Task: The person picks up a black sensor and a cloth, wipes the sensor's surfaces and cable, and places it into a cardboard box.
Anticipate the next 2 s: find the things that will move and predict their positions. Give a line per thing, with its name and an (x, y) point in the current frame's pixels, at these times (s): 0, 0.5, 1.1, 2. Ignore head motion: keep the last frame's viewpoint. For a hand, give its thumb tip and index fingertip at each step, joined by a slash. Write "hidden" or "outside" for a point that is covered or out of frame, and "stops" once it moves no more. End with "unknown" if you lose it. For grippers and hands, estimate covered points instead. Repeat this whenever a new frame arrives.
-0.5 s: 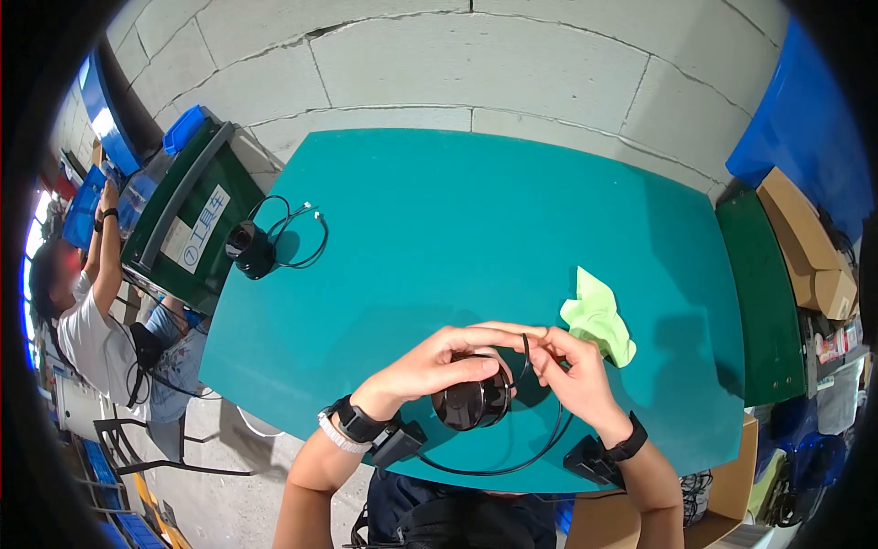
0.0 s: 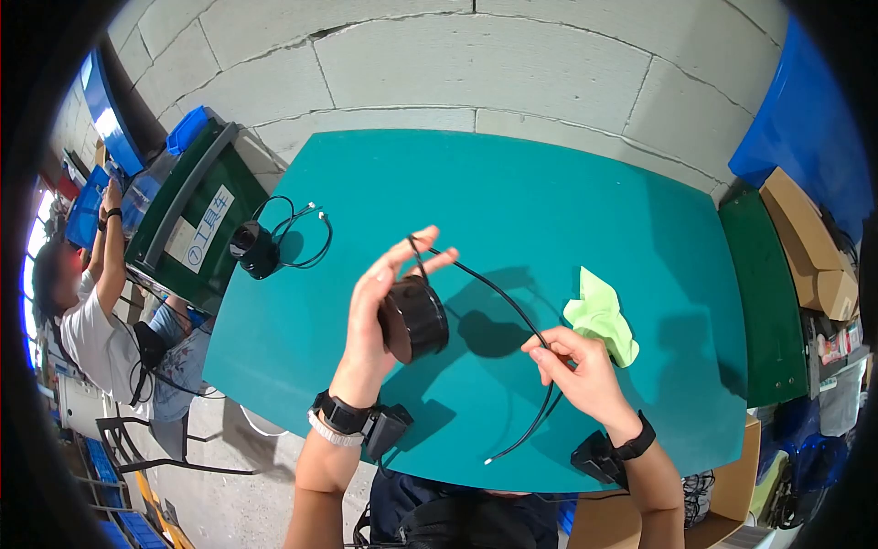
black cylindrical sensor with cable: (414, 320) (425, 310) (458, 336) (512, 365)
left hand: (390, 266)/(432, 240) (396, 255)/(423, 237) (455, 285)/(482, 286) (514, 353)/(533, 312)
right hand: (533, 355)/(525, 345) (557, 337)/(540, 315) (564, 332)/(552, 335) (518, 386)/(526, 329)

